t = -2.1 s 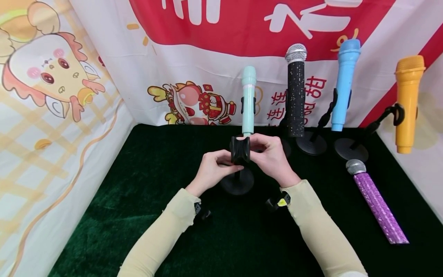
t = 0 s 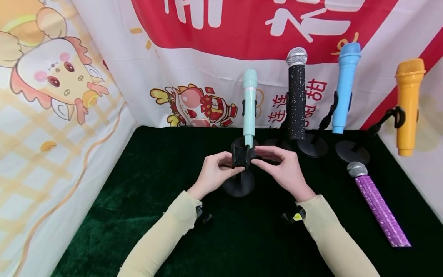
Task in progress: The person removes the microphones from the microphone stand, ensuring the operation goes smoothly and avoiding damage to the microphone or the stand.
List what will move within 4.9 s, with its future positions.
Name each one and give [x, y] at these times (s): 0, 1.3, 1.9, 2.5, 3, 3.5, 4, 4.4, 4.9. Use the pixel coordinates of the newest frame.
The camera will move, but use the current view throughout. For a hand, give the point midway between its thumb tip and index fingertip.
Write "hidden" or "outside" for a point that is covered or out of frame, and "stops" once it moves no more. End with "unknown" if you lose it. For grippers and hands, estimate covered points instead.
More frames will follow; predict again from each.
black microphone stand: [239, 171] [170, 140] [153, 129] stops
mint green microphone: [249, 108] [249, 108] [249, 108] [249, 108] [250, 109] [248, 119] [246, 136] [243, 146] [242, 147]
black microphone stand: [242, 141] [242, 141] [242, 141] [242, 141] [242, 143] [240, 152] [237, 166] [235, 174] [235, 174]
left hand: [238, 163] [169, 134] [148, 122] [146, 122] [145, 128] [185, 143] [212, 156] [218, 160] [222, 162]
right hand: [251, 154] [253, 139] [243, 132] [246, 132] [245, 132] [244, 142] [241, 158] [238, 166] [246, 157]

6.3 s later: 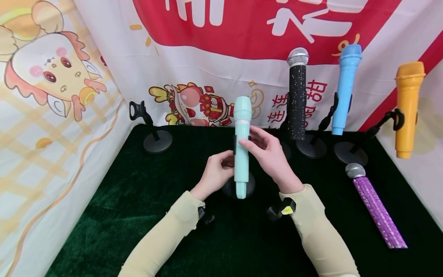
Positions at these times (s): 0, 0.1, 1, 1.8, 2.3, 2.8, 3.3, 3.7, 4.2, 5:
mint green microphone: [242, 147] [242, 147] [241, 146] [241, 145] [241, 142] [240, 139] [241, 135] [241, 131] [241, 128] [241, 123]
right hand: [239, 132] [239, 132] [237, 131] [237, 129] [237, 126] [237, 123] [238, 119] [238, 116] [238, 113] [238, 109]

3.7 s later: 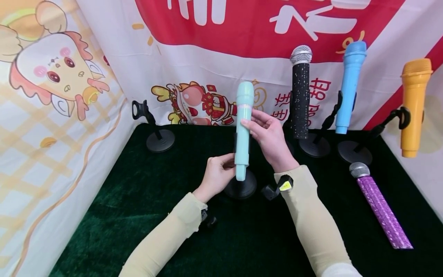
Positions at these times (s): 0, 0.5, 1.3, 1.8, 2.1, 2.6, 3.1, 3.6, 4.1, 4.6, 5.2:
mint green microphone: [243, 130] [243, 127] [243, 123] [243, 124] [243, 124] [243, 124] [244, 124] [244, 123] [244, 123] [244, 120] [246, 110]
right hand: [241, 115] [240, 112] [241, 108] [241, 113] [241, 121] [242, 124] [242, 123] [240, 121] [239, 119] [240, 115] [242, 106]

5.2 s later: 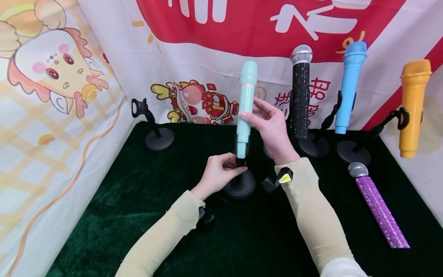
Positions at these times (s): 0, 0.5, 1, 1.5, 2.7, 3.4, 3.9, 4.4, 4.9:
mint green microphone: [246, 109] [258, 90] [283, 83] [284, 95] [328, 113] [340, 130] [357, 139] [364, 154] [360, 169]
right hand: [242, 105] [255, 90] [276, 86] [278, 97] [323, 118] [334, 135] [350, 145] [360, 156] [357, 168]

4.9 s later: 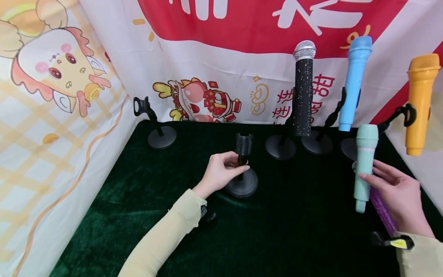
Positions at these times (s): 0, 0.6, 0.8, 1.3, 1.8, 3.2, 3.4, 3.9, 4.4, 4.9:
mint green microphone: [365, 167] [359, 190] [357, 196] [358, 202] [364, 205] [359, 192] stops
black microphone stand: [243, 165] [243, 165] [243, 165] [243, 165] hidden [243, 164] [243, 164] [240, 162] [207, 140] [191, 127]
right hand: [361, 166] [356, 185] [354, 190] [356, 194] [360, 198] [335, 163] [319, 156] [301, 144] [299, 133] [290, 123]

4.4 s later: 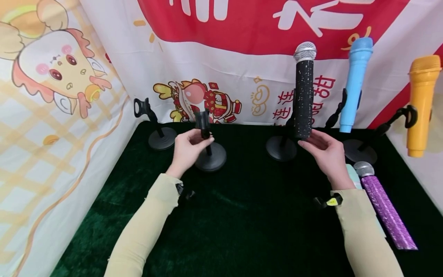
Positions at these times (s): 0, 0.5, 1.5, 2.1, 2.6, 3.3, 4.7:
black microphone stand: [207, 142] [192, 128] [187, 123] stops
black glittery microphone with silver head: [304, 90] [304, 90] [304, 90] [305, 95] [304, 96] [274, 112] [247, 134]
black microphone stand: [287, 133] [287, 133] [286, 133] [287, 135] [283, 140] [258, 158] [237, 174]
left hand: [208, 135] [192, 123] [184, 121] [185, 132] [201, 141] [214, 147] [239, 161]
right hand: [300, 135] [291, 125] [287, 125] [288, 125] [282, 127] [260, 144] [255, 141]

